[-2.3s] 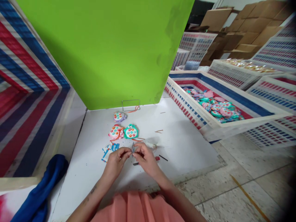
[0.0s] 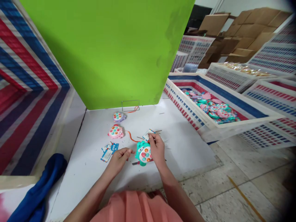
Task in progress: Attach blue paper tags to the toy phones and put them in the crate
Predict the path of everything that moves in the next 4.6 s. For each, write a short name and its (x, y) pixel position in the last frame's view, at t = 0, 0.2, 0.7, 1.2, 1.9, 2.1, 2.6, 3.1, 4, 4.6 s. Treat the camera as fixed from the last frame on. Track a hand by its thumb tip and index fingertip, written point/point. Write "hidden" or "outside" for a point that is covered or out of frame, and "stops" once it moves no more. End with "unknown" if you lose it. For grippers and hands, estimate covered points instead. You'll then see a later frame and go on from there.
teal toy phone: (144, 153) (145, 154) (144, 156) (143, 155) (135, 155) (134, 154) (135, 159) (136, 147) (132, 153) (133, 157)
blue paper tag: (148, 136) (147, 136) (146, 137) (145, 137) (141, 163) (140, 164) hidden hidden (131, 160) (133, 154)
left hand: (133, 150)/(135, 154) (135, 154)/(137, 154) (136, 158)/(133, 158) (133, 153)/(132, 157) (133, 150)/(135, 148) (134, 152)/(136, 150) (137, 149)/(139, 150) (139, 160)/(144, 159) (130, 150)/(130, 149) (129, 149)/(132, 149)
right hand: (151, 135)/(148, 136) (150, 136)/(148, 137) (148, 137)/(146, 138) (147, 138)/(144, 139) (142, 157)/(143, 162) (140, 158)/(141, 162) (137, 152)/(136, 152) (139, 149)/(138, 151) (135, 152)/(133, 153) (136, 152)/(135, 156)

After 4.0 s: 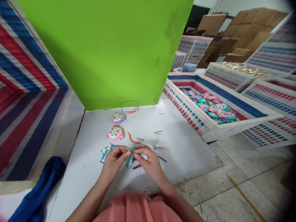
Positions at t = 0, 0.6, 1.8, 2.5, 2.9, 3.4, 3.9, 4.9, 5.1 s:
teal toy phone: (132, 155) (133, 160) (132, 160) (132, 161) (130, 185) (129, 185) (136, 178) (229, 98) hidden
blue paper tag: (131, 162) (133, 156) hidden (136, 164) (134, 173) (135, 180) (144, 178) hidden hidden
left hand: (131, 152)/(130, 151) (129, 152)/(132, 151) (131, 153)/(132, 155) (132, 155)/(133, 155) (130, 163)/(133, 161) (130, 163)/(132, 162) (134, 155)/(136, 155) (132, 155)/(135, 157) (132, 155)/(135, 157)
right hand: (135, 154)/(133, 155) (136, 154)/(135, 159) (137, 155)/(136, 160) (136, 154)/(135, 159) (135, 164)/(133, 168) (134, 166)/(133, 175) (143, 165)/(140, 171) (239, 88)/(245, 81) (190, 112)/(190, 108)

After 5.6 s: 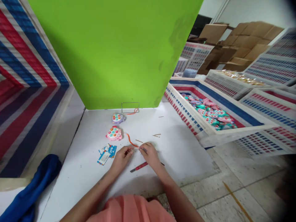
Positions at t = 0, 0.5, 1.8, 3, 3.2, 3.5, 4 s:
left hand: (133, 151)/(134, 149) (133, 149)/(135, 150) (108, 156)/(106, 154) (126, 156)/(126, 153) (126, 155)/(126, 153) (126, 155)/(127, 153) (125, 158)/(130, 150)
right hand: (141, 148)/(139, 149) (139, 151)/(136, 152) (140, 149)/(139, 148) (129, 155)/(128, 157) (129, 154)/(127, 156) (130, 154)/(128, 156) (131, 152)/(129, 154)

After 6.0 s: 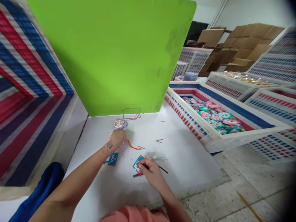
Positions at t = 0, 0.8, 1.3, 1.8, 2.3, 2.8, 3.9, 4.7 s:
pink toy phone: (119, 142) (140, 166) (141, 166) (141, 168) (139, 168) (138, 170) (143, 170) (141, 168)
blue paper tag: (138, 163) (149, 147) (149, 147) (150, 146) (147, 146) (146, 149) (146, 147) (142, 148)
stack of blue paper tags: (111, 158) (111, 158) (111, 158) (111, 158) (111, 158) (111, 158) (112, 157) (79, 127)
left hand: (129, 134)/(128, 131) (134, 152)/(135, 157) (136, 154)/(138, 158) (139, 159)/(139, 161) (133, 156)/(133, 161) (134, 154)/(134, 160) (112, 162)/(111, 153) (84, 127)/(82, 126)
right hand: (138, 164)/(137, 168) (149, 149)/(146, 150) (150, 149)/(147, 150) (150, 151)/(147, 149) (147, 150)/(145, 149) (146, 151)/(144, 153) (147, 148)/(146, 149) (143, 148)/(142, 150)

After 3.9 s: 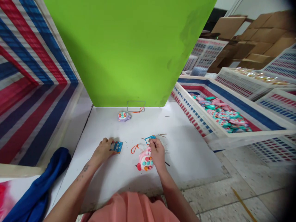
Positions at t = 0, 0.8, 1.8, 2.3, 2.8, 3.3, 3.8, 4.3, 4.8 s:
pink toy phone: (146, 161) (144, 160) (144, 161) (144, 159) (144, 161) (139, 162) (137, 169) (137, 174) (137, 167)
blue paper tag: (150, 140) (146, 140) (145, 141) (145, 141) (144, 141) (141, 142) (140, 146) (140, 146) (135, 158)
stack of blue paper tags: (116, 147) (84, 116) (90, 117) (80, 95) hidden hidden hidden hidden hidden
left hand: (116, 151)/(114, 143) (89, 116)/(87, 116) (90, 119)/(89, 116) (86, 92)/(84, 92) unknown
right hand: (151, 141)/(149, 142) (147, 140)/(146, 143) (146, 141)/(144, 144) (146, 141)/(144, 144) (146, 141)/(144, 144) (142, 142)/(141, 144) (142, 146)/(141, 148) (143, 146)/(141, 149) (138, 157)/(138, 162)

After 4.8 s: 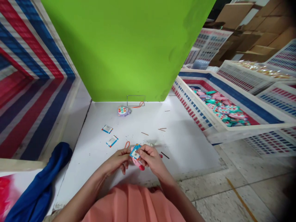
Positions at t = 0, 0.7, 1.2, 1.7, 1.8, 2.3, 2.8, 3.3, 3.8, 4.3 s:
pink toy phone: (138, 160) (135, 149) (136, 150) (136, 150) (134, 148) (132, 147) (131, 143) (132, 143) (131, 145) (132, 146)
blue paper tag: (136, 152) (140, 167) (140, 168) (134, 165) (133, 162) (133, 156) hidden hidden hidden hidden
left hand: (134, 156)/(134, 158) (132, 151)/(134, 151) (133, 151)/(136, 155) (133, 152)/(133, 155) (132, 150)/(133, 153) (132, 148)/(137, 144) (137, 162)/(142, 165) (128, 152)/(128, 152) (128, 154)/(128, 154) (129, 155)/(131, 154)
right hand: (139, 150)/(139, 155) (140, 163)/(142, 167) (139, 164)/(140, 167) (135, 158)/(135, 163) (136, 156)/(134, 158) (135, 149)/(133, 152) (134, 148)/(133, 148) (134, 150)/(131, 152) (134, 154)/(131, 158) (134, 154)/(132, 159)

